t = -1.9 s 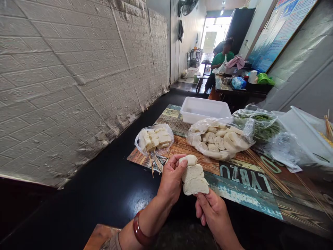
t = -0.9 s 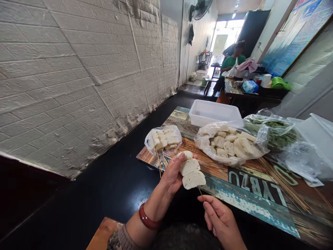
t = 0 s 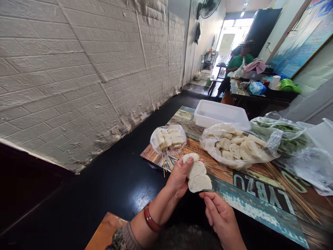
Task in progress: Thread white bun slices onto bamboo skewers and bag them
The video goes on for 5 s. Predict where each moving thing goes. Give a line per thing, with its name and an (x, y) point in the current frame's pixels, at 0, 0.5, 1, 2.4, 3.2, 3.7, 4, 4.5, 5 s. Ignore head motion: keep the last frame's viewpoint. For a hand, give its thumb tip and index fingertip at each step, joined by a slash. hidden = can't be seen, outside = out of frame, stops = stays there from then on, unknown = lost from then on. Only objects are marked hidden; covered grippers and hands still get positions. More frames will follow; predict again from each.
skewer of three white bun slices: (197, 170) (194, 154) (170, 142) (166, 132) (171, 131) (174, 134) (174, 134) (178, 129) (178, 129)
small clear plastic bag of skewers: (169, 139) (169, 139) (166, 140) (163, 138) (168, 133) (168, 135) (169, 134) (177, 129) (178, 131)
left hand: (195, 157)/(197, 158) (162, 148)/(164, 145) (160, 130)/(160, 123) (163, 120)/(164, 124) (171, 137)/(169, 124) (171, 140)/(174, 138) (172, 139)/(175, 134) (181, 134)/(174, 122) (187, 145)/(188, 135)
right hand: (205, 196)/(199, 199) (204, 176)/(199, 179) (176, 155)/(174, 159) (167, 141)/(166, 145) (178, 138)/(178, 132) (183, 128)/(184, 125) (181, 126)/(183, 124) (200, 126)/(197, 117) (226, 165)/(220, 156)

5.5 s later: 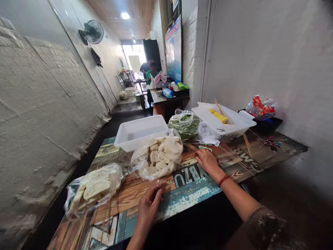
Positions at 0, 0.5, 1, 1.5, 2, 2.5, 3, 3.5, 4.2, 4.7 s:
thin bamboo skewer: hidden (199, 149) (199, 159) (190, 228) (178, 235) (180, 205) (184, 202) (184, 203) (180, 205) (179, 222)
white bun slice: hidden hidden hidden hidden hidden hidden (154, 157) (152, 158) (142, 188) (137, 205)
left hand: (163, 188)/(163, 186) (162, 195)/(165, 191) (160, 199)/(164, 194) (158, 196)/(162, 191) (162, 201)/(165, 206) (152, 182)/(155, 187) (157, 155)/(156, 157) (154, 156)/(151, 153) (140, 189)/(138, 181) (134, 200)/(137, 192)
right hand: (198, 157)/(197, 155) (197, 160)/(197, 155) (201, 161)/(201, 164) (181, 200)/(183, 201) (167, 213)/(168, 219) (169, 192)/(168, 198) (173, 185)/(171, 192) (174, 184)/(172, 191) (172, 190)/(170, 194) (170, 210)/(165, 208)

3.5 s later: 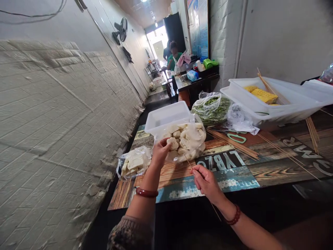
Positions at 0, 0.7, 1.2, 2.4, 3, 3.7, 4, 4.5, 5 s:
thin bamboo skewer: (202, 188) (199, 189) (198, 203) (186, 216) (185, 215) (184, 214) (185, 212) (185, 208) (188, 213)
white bun slice: (172, 144) (163, 169) (159, 181) (154, 182) (155, 183) (156, 184) (157, 185) (164, 184) (167, 193)
left hand: (174, 142)/(172, 139) (160, 169)/(160, 162) (156, 177)/(159, 171) (152, 180)/(156, 176) (153, 181)/(157, 177) (155, 183)/(157, 177) (156, 184)/(159, 178) (160, 187)/(162, 180) (153, 196)/(163, 189)
right hand: (192, 170)/(191, 175) (191, 174)/(190, 177) (188, 191)/(185, 188) (183, 216)/(177, 202) (181, 214)/(175, 200) (180, 213)/(176, 200) (181, 210)/(176, 199) (181, 208)/(176, 197) (187, 214)/(180, 208)

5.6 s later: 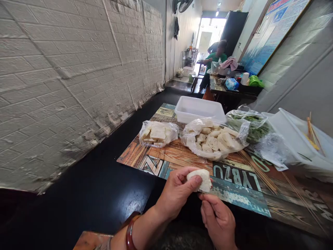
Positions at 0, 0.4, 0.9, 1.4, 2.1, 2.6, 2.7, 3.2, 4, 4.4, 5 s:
thin bamboo skewer: (203, 198) (203, 195) (218, 190) (227, 189) (224, 195) (214, 200) (212, 201) (210, 202) (210, 202) (207, 201) (215, 203)
white bun slice: (200, 181) (200, 181) (211, 165) (216, 164) (214, 168) (202, 174) (201, 174) (198, 175) (199, 175) (198, 176) (209, 191)
white bun slice: hidden hidden hidden (223, 131) (208, 139) (196, 151) (194, 153) (192, 153) (194, 157) (195, 161) (206, 179)
left hand: (203, 179)/(207, 178) (202, 178)/(206, 177) (201, 144)/(202, 143) (227, 130)/(225, 132) (210, 139)/(205, 136) (197, 150)/(198, 149) (196, 151)/(196, 150) (194, 152)/(195, 150) (197, 157)/(195, 154) (199, 160)/(198, 158) (205, 171)/(212, 169)
right hand: (202, 202)/(196, 200) (200, 193)/(193, 196) (216, 174)/(209, 177) (224, 172)/(215, 175) (219, 178)/(211, 180) (209, 186)/(200, 188) (207, 187)/(198, 188) (204, 189)/(196, 190) (204, 187)/(197, 190) (202, 187)/(196, 190) (210, 195)/(203, 203)

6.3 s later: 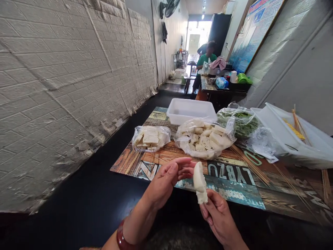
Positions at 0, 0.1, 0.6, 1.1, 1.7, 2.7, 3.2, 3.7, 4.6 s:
thin bamboo skewer: (206, 208) (207, 208) (204, 205) (195, 199) (194, 197) (197, 202) (206, 196) (216, 186) (228, 190)
white bun slice: (202, 197) (203, 197) (203, 187) (188, 181) (185, 176) (187, 179) (198, 171) (208, 169) (216, 172)
white bun slice: (199, 177) (198, 177) (202, 172) (185, 167) (181, 163) (184, 165) (195, 159) (205, 157) (212, 162)
left hand: (178, 164)/(191, 161) (180, 163)/(191, 160) (177, 164)/(185, 161) (179, 166)/(185, 160) (178, 158)/(183, 157) (187, 163)/(191, 165) (175, 155)/(180, 155) (195, 143)/(195, 145) (216, 135)/(212, 136)
right hand: (202, 197)/(199, 203) (201, 197)/(200, 205) (200, 195)/(197, 203) (192, 194)/(189, 197) (193, 195)/(187, 196) (191, 190)/(188, 195) (201, 180)/(197, 182) (212, 176)/(207, 179) (219, 179)/(214, 184)

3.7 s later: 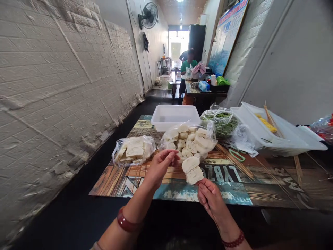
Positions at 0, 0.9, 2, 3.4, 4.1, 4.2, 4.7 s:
thin bamboo skewer: (203, 192) (214, 196) (208, 203) (194, 219) (193, 214) stops
white bun slice: (195, 176) (203, 178) (197, 183) (182, 194) (182, 192) (182, 191) (181, 195)
white bun slice: (191, 164) (198, 168) (192, 169) (177, 181) (177, 179) (177, 179) (175, 182)
white bun slice: hidden (196, 139) (179, 148) (167, 163) (172, 168) (172, 168) (169, 172)
left hand: (177, 152)/(179, 154) (200, 140)/(196, 141) (178, 152)/(176, 146) (165, 163)/(165, 159) (172, 169)/(170, 163) stops
right hand: (199, 183)/(195, 186) (206, 185)/(202, 191) (202, 192)/(196, 197) (186, 205)/(182, 209) (186, 202)/(182, 209) (186, 202)/(182, 209) (185, 206)/(182, 212)

